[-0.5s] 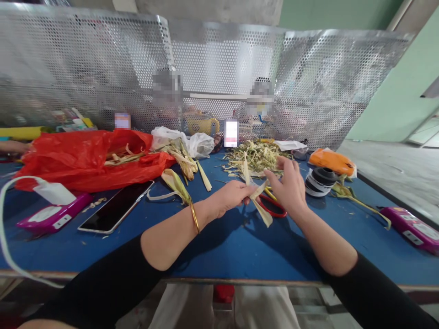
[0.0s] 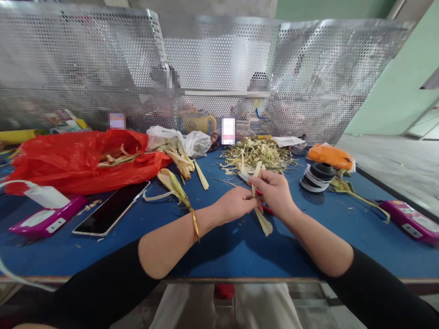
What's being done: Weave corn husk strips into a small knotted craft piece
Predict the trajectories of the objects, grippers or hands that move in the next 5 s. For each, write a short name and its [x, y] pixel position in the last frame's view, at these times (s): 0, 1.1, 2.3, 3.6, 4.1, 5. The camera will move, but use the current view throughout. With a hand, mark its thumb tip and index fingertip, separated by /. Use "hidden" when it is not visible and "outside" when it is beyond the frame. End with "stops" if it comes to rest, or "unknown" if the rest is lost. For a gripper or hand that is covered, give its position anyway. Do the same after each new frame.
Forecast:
woven corn husk strips: [254, 194] [247, 190] [243, 177] [237, 175] [239, 178] [251, 188]
left hand: [260, 202]/[261, 214] [260, 181]/[253, 197] [251, 176]/[250, 184] [242, 168]/[243, 178] [244, 174]/[242, 181] [257, 181]/[253, 196]
right hand: [250, 178]/[256, 188] [251, 168]/[256, 182] [241, 204]/[237, 207] [248, 185]/[252, 196] [246, 187]/[252, 200] [264, 165]/[262, 168]

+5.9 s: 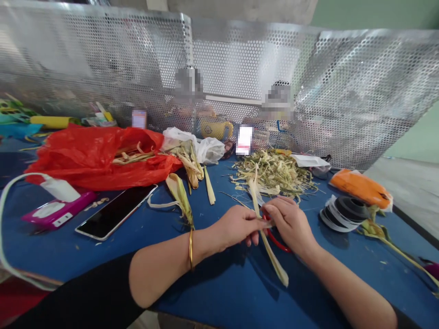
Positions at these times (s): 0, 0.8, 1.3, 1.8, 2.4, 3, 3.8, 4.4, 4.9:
woven corn husk strips: [262, 222] [254, 203] [258, 202] [255, 201] [253, 207] [259, 222] [255, 213] [254, 212] [256, 210]
left hand: [273, 222]/[266, 236] [254, 195]/[262, 206] [253, 196]/[249, 207] [256, 197]/[257, 206] [257, 205]/[257, 208] [267, 222]/[264, 230] [259, 212]/[262, 222] [266, 213]/[269, 211] [263, 217]/[269, 210]
right hand: [265, 204]/[266, 220] [262, 208]/[260, 216] [272, 203]/[267, 208] [263, 209]/[268, 221] [254, 223]/[253, 233] [269, 199]/[270, 209] [264, 217]/[263, 222] stops

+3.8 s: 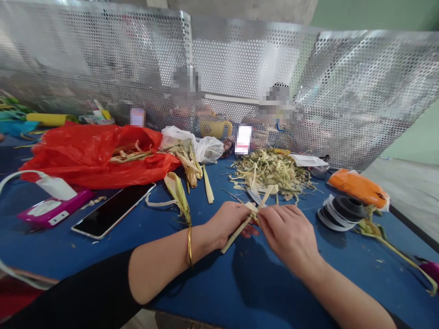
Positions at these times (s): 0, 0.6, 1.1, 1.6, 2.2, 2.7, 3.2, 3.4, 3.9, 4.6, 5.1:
woven corn husk strips: [253, 212] [252, 211] [255, 209] [253, 209] [257, 212] [254, 210] [252, 206] [256, 210] [258, 211] [250, 201] [247, 199]
left hand: [258, 211]/[260, 220] [265, 212]/[267, 210] [261, 216]/[267, 209] [268, 209]/[265, 211] [268, 214]/[266, 215] [264, 211]/[262, 211] [259, 207]/[253, 203] [268, 214]/[263, 215] [270, 219]/[264, 219] [261, 205]/[257, 208] [252, 201]/[247, 199]
right hand: [263, 216]/[261, 221] [262, 216]/[260, 219] [263, 215]/[263, 218] [261, 214]/[261, 216] [267, 210]/[262, 215] [262, 208]/[263, 213] [259, 219]/[249, 218] [266, 210]/[261, 214] [264, 206]/[268, 217] [268, 210]/[262, 211] [256, 207]/[253, 222]

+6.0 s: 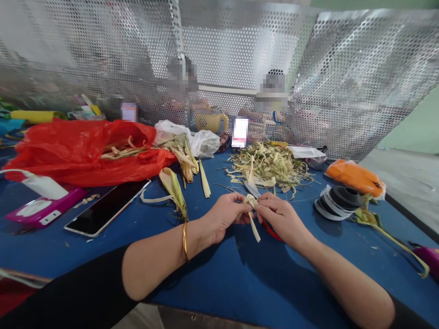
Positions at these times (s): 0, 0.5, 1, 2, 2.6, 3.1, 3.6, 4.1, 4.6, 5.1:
woven corn husk strips: [251, 203] [252, 204] [252, 208] [252, 207] [264, 226] [264, 234] [260, 215] [251, 202] stops
left hand: [253, 209]/[250, 204] [254, 210]/[251, 205] [255, 214]/[253, 209] [257, 211]/[258, 215] [273, 237]/[264, 242] [272, 242]/[260, 251] [264, 219]/[256, 230] [263, 204]/[255, 213] [265, 207]/[258, 208] [263, 201]/[257, 207]
right hand: [255, 204]/[262, 224] [255, 205]/[263, 224] [255, 206]/[258, 223] [253, 203]/[262, 212] [264, 193]/[269, 205] [258, 196]/[263, 207] [260, 200]/[263, 208] [258, 209]/[254, 208] [253, 215]/[251, 221] [249, 234]/[242, 239]

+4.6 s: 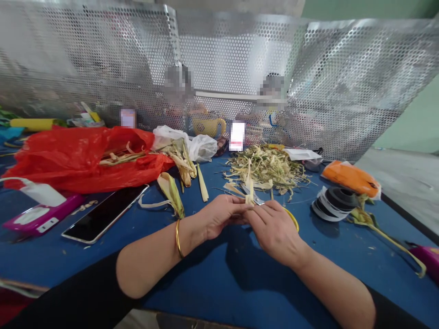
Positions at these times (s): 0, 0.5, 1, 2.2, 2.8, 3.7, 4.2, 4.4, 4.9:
woven corn husk strips: [250, 200] [248, 203] [243, 200] [256, 213] [251, 211] [253, 215] stops
left hand: [261, 210]/[255, 211] [259, 204]/[254, 210] [251, 198]/[249, 200] [264, 216]/[255, 223] [259, 203]/[249, 216] [262, 215]/[252, 222] [260, 212]/[253, 221] [259, 213]/[249, 221] [261, 216]/[248, 223]
right hand: [250, 218]/[248, 224] [246, 236]/[239, 242] [251, 215]/[246, 204] [259, 197]/[265, 208] [262, 194]/[269, 206] [258, 198]/[266, 209] stops

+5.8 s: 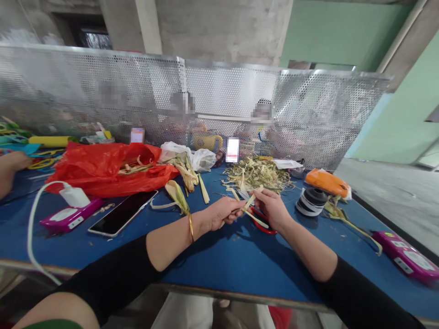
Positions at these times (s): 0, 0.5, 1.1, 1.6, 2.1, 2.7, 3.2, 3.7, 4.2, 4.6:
woven corn husk strips: [246, 207] [247, 210] [243, 207] [230, 202] [235, 208] [233, 207] [228, 195] [229, 194] [223, 189] [226, 193]
left hand: [253, 200]/[243, 212] [257, 214]/[244, 216] [251, 200]/[240, 210] [239, 194]/[236, 208] [241, 205]/[239, 218] [239, 190]/[239, 211] [230, 190]/[235, 197] [236, 194]/[234, 196] [224, 185]/[230, 189] [234, 191]/[231, 195]
right hand: [253, 191]/[252, 195] [252, 188]/[255, 197] [252, 192]/[252, 197] [231, 185]/[234, 199] [235, 190]/[241, 199] [235, 187]/[236, 197] [245, 184]/[241, 183] [229, 207]/[228, 218] [234, 192]/[234, 184] [231, 198]/[237, 210]

